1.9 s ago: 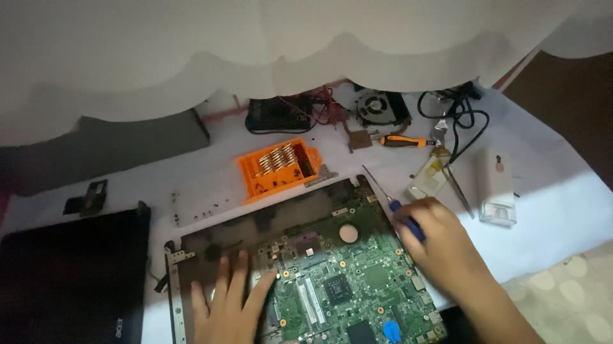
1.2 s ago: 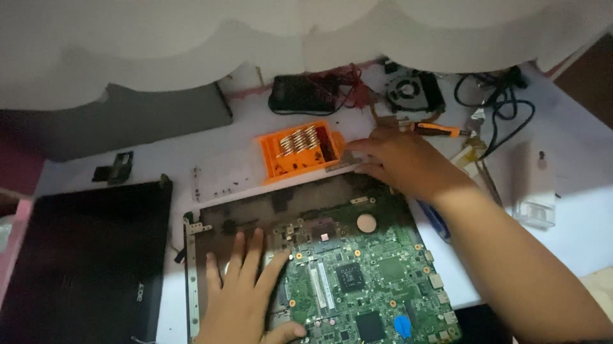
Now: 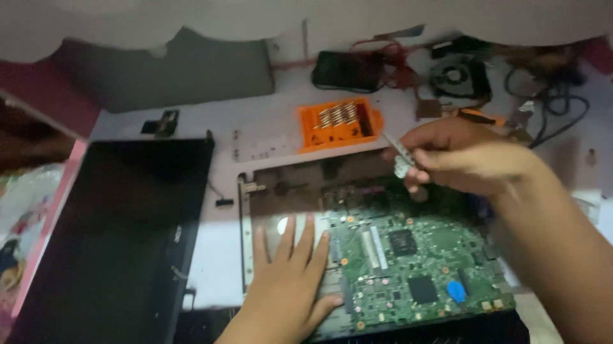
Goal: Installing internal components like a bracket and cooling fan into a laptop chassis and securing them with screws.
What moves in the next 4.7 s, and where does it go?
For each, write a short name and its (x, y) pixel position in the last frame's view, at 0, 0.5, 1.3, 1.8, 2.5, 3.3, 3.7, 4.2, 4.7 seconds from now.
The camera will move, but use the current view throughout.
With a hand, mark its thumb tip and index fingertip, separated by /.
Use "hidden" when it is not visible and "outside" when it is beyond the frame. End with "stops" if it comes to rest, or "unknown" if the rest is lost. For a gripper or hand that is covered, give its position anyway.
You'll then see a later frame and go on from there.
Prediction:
silver metal hinge bracket: (400, 157) (340, 205) (264, 182) (272, 182) (259, 185) (258, 195) (257, 195) (238, 211) (241, 218)
left hand: (345, 300)/(328, 236) (308, 301)/(292, 243) (276, 250)/(260, 231) (272, 242)/(269, 231) (277, 246)/(266, 230) (279, 253)/(266, 232) (276, 255)/(264, 236) (247, 254)/(237, 222) (246, 255)/(231, 215)
right hand: (413, 163)/(388, 172) (333, 211)/(335, 218) (269, 178)/(279, 187) (279, 183)/(276, 183) (276, 183)/(267, 179) (273, 186)/(263, 181) (268, 189)/(261, 184) (263, 247)/(252, 222) (289, 302)/(269, 249)

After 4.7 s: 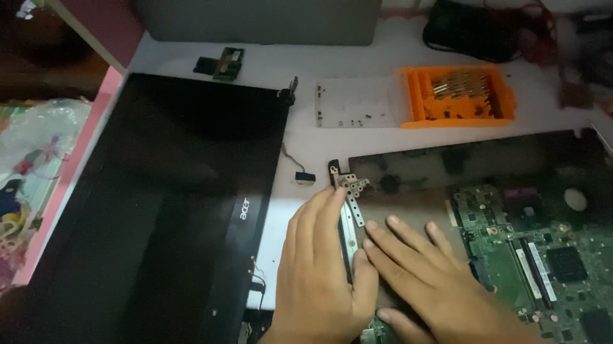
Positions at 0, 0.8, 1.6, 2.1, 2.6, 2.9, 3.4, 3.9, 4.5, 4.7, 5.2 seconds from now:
silver metal hinge bracket: (355, 200) hidden (365, 180) (552, 199) (515, 231) (447, 214) (365, 139) (362, 136) (353, 156) (350, 158) (328, 153)
laptop chassis with green motherboard: (493, 247) (517, 259) (487, 257) (493, 264) (493, 264) (464, 254) (451, 246) stops
left hand: (357, 252)/(342, 193) (345, 223)/(388, 180) (346, 181)/(364, 177) (556, 231)/(560, 193) (518, 237)/(536, 187) (355, 141)/(368, 119) (302, 104)/(327, 96) (302, 102)/(325, 99) (309, 107)/(328, 107) (305, 102)/(327, 105) (300, 95)/(321, 103)
right hand: (379, 313)/(365, 244) (388, 323)/(376, 258) outside outside (536, 225)/(535, 227) (471, 216)/(466, 210) (382, 130)/(389, 133) (375, 131)/(373, 129) (385, 155)/(375, 159) (381, 168)/(370, 162) (352, 165)/(354, 170)

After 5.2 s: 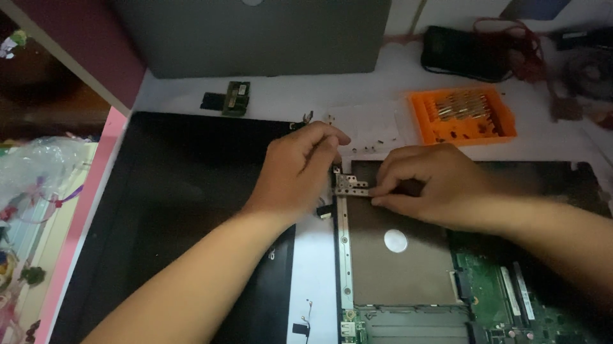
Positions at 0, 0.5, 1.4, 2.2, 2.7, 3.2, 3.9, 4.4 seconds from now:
silver metal hinge bracket: (354, 188) (353, 181) (360, 167) (411, 188) (531, 174) outside outside outside
left hand: (330, 138)/(347, 142) (326, 135)/(347, 142) (348, 164)/(357, 148) (357, 195)/(382, 166) (380, 217)/(384, 167) (303, 214)/(322, 175) (296, 219)/(318, 177) (299, 218)/(320, 179)
right hand: (381, 199)/(382, 204) (384, 166)/(376, 169) (359, 133)/(348, 140) (391, 167)/(377, 163) outside outside outside/(601, 146) outside/(599, 146)

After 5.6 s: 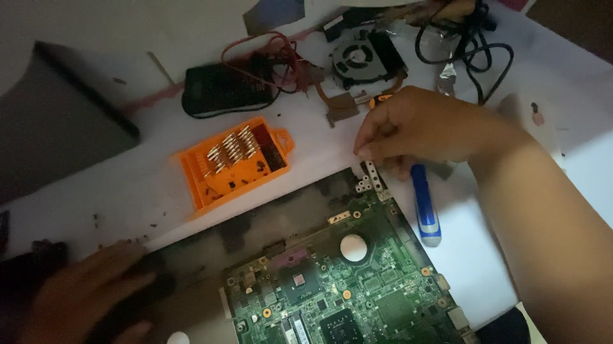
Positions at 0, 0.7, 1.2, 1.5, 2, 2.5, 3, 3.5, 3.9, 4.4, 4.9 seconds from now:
silver metal hinge bracket: (370, 178) (366, 173) (358, 173) (363, 173) (381, 172) (372, 163) (375, 174) (376, 174) (374, 172) (376, 179) (378, 181)
right hand: (362, 156)/(359, 160) (374, 150)/(364, 153) (348, 156)/(330, 156) (361, 154)/(346, 149) (391, 166)/(366, 165) (373, 166)/(362, 164) (378, 170)/(371, 170) (380, 173)/(368, 170) (374, 168)/(362, 166) (378, 176)/(365, 174) (379, 181)/(363, 175)

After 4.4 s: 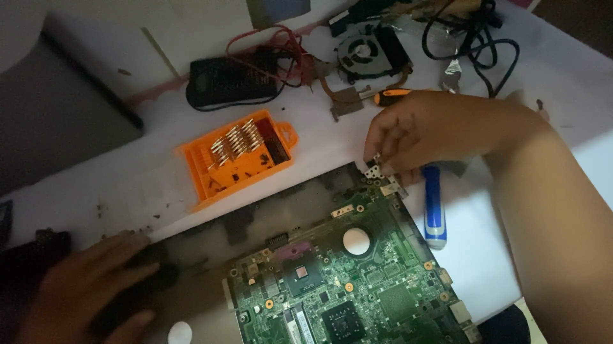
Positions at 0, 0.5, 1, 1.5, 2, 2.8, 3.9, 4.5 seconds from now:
silver metal hinge bracket: (381, 173) (383, 176) (365, 174) (363, 173) (368, 172) (365, 177) (370, 179) (372, 165)
right hand: (383, 170)/(370, 169) (384, 175)/(368, 170) (373, 163)/(348, 152) (368, 149)/(344, 134) (355, 152)/(345, 146) (354, 168)/(339, 155) (364, 158)/(350, 157) (352, 149)/(352, 156)

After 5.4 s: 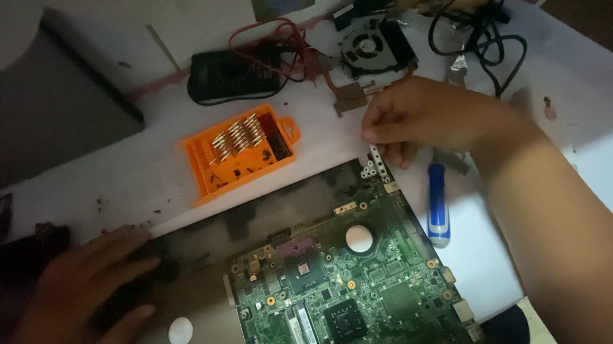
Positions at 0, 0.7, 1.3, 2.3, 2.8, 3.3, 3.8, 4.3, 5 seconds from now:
silver metal hinge bracket: (375, 164) (370, 153) (356, 172) (362, 184) (371, 188) (367, 185) (367, 189) (373, 189) (376, 190)
left hand: (150, 310)/(159, 260) (147, 310)/(156, 259) (151, 312)/(158, 262) (136, 311)/(145, 276) (367, 204)/(384, 181) (372, 196)/(366, 184) (370, 203)/(373, 183) (371, 205)/(376, 189) (371, 205)/(379, 189)
right hand: (366, 140)/(370, 149) (355, 139)/(339, 147) (362, 157)/(341, 154) (363, 143)/(346, 140) (367, 147)/(348, 134) (381, 175)/(372, 168) (386, 170)/(379, 174) (393, 167)/(384, 174) (388, 170)/(378, 176)

